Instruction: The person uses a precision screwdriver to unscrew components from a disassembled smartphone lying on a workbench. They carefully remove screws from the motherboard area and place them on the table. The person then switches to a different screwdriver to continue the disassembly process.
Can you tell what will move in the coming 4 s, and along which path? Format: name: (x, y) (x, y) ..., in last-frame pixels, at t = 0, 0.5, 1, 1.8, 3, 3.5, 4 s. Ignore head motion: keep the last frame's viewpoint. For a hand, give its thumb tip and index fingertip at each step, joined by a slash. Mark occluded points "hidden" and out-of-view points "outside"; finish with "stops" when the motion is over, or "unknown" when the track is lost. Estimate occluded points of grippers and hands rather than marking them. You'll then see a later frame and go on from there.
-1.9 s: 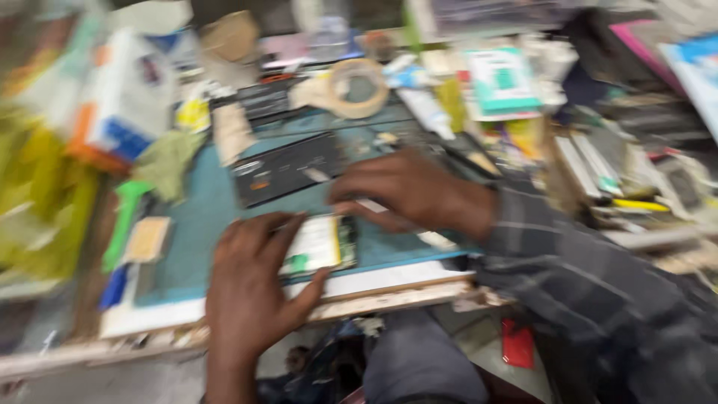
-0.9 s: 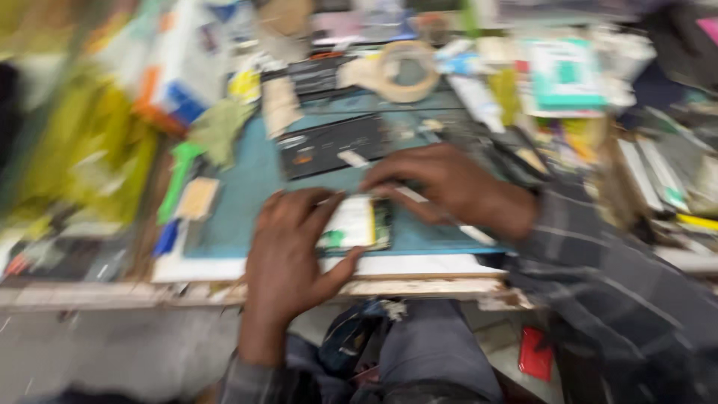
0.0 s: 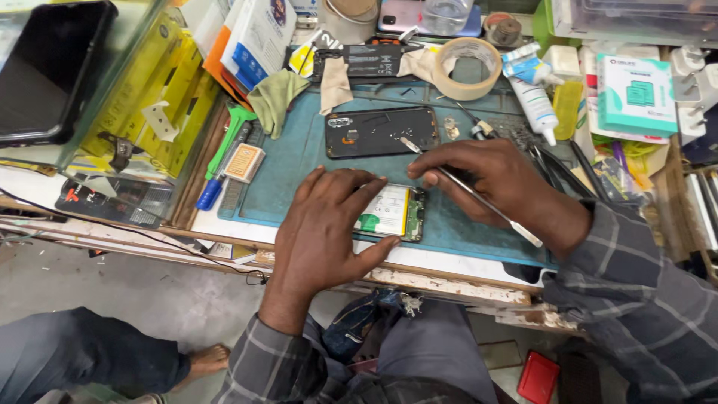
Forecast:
thin metal pry tool: (471, 192) (448, 128) (454, 127) (471, 125) (486, 117) (492, 126) (489, 129)
left hand: (395, 239)/(382, 181) (402, 228)/(385, 166) (405, 227)/(388, 166) (406, 231)/(387, 171) (402, 227)/(384, 170) (413, 210)/(408, 196) (410, 204)/(405, 199)
right hand: (427, 181)/(416, 171) (440, 154)/(440, 150) unknown

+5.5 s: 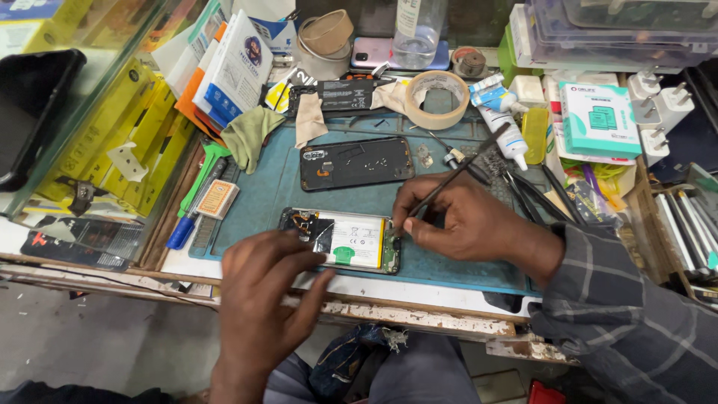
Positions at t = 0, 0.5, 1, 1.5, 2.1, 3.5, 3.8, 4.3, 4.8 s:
thin metal pry tool: (452, 176) (446, 175) (441, 182) (435, 195) (461, 202) (433, 186) (426, 191) (422, 194) (421, 196)
left hand: (329, 272)/(317, 257) (375, 233)/(369, 204) (374, 243)/(370, 215) (380, 255)/(375, 225) (370, 249)/(365, 207) (354, 253)/(344, 207) (355, 255)/(347, 207) stops
right hand: (407, 227)/(401, 224) (409, 226)/(408, 223) (411, 226)/(411, 225) (411, 218)/(410, 217) (416, 228)/(410, 231) (400, 228)/(406, 232) (399, 231)/(416, 243) (397, 237)/(397, 239) (397, 236)/(400, 241)

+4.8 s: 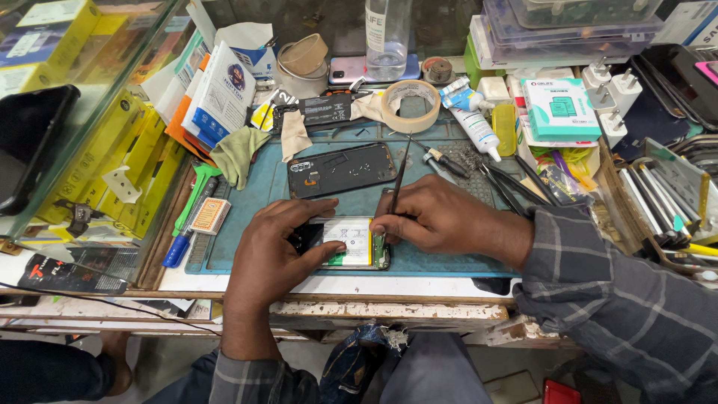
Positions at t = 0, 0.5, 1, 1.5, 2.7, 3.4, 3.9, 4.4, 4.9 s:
right hand: (378, 225)/(383, 231) (376, 225)/(383, 230) (377, 224)/(382, 229) (376, 227)/(381, 231) (377, 225)/(382, 229) (378, 210)/(379, 214) stops

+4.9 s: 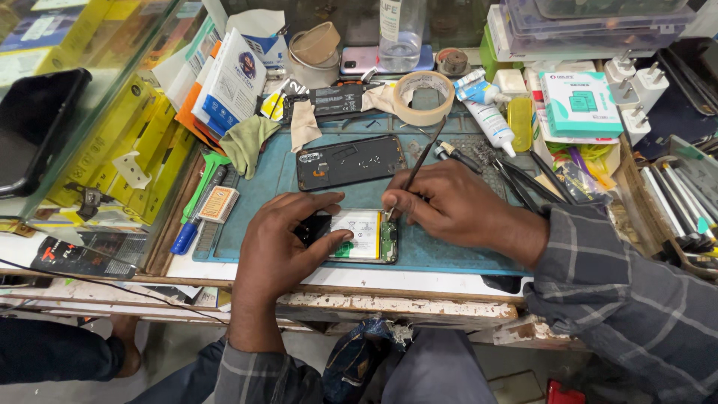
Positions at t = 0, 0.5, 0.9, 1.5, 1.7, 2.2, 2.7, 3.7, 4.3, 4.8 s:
thin metal pry tool: (415, 168) (435, 178) (422, 154) (418, 161) (419, 161) (417, 155) (416, 160) (420, 157) (419, 152) (412, 161)
right hand: (388, 199)/(392, 205) (388, 199)/(384, 197) (393, 174)/(399, 183) (389, 192)/(395, 198) (390, 190)/(396, 194) (390, 189)/(399, 194) (390, 189)/(399, 193) (392, 190)/(401, 192) (390, 189)/(402, 195) (389, 200)/(391, 202)

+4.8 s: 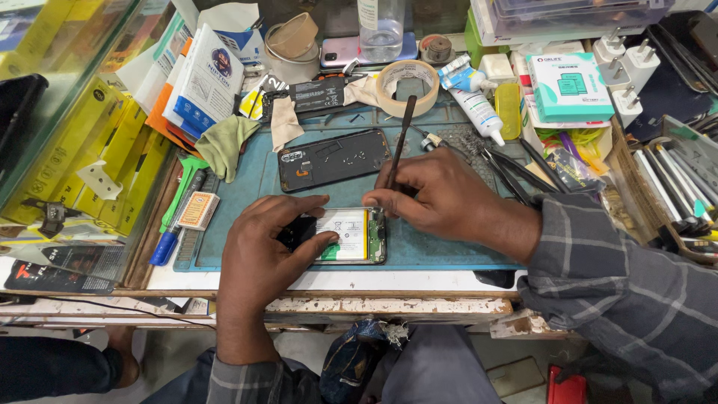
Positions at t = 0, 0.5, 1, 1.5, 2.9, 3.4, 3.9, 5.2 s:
right hand: (374, 200)/(377, 201) (371, 210)/(373, 205) (372, 205)/(376, 201) (374, 204)/(375, 203) (370, 211)/(374, 208) (370, 218)/(377, 218) (371, 218)/(378, 219) (371, 203)/(375, 209)

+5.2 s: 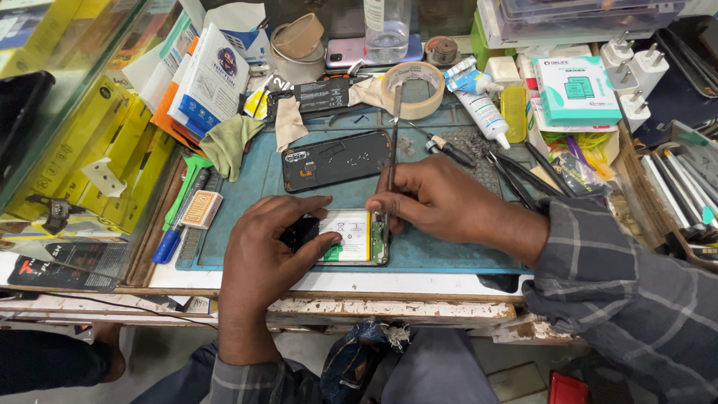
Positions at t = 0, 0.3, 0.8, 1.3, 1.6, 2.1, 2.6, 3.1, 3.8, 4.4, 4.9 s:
thin metal pry tool: (393, 157) (396, 152) (389, 162) (395, 152) (394, 156) (388, 168) (390, 166) (420, 121) (454, 105) hidden hidden
left hand: (336, 241)/(328, 200) (335, 242)/(327, 200) (335, 240)/(327, 198) (335, 241)/(328, 200) (335, 240)/(327, 201) (335, 241)/(328, 200) (335, 241)/(327, 200) (335, 242)/(326, 201) (337, 240)/(329, 207) (335, 239)/(329, 205) (324, 238)/(317, 212)
right hand: (375, 203)/(379, 209) (375, 200)/(378, 208) (372, 212)/(377, 218) (373, 198)/(378, 209) (371, 206)/(373, 214) (369, 219)/(376, 226) (370, 220)/(375, 226) (404, 142)/(414, 173) (449, 119)/(455, 101) (458, 138)/(471, 118) (403, 201)/(403, 180)

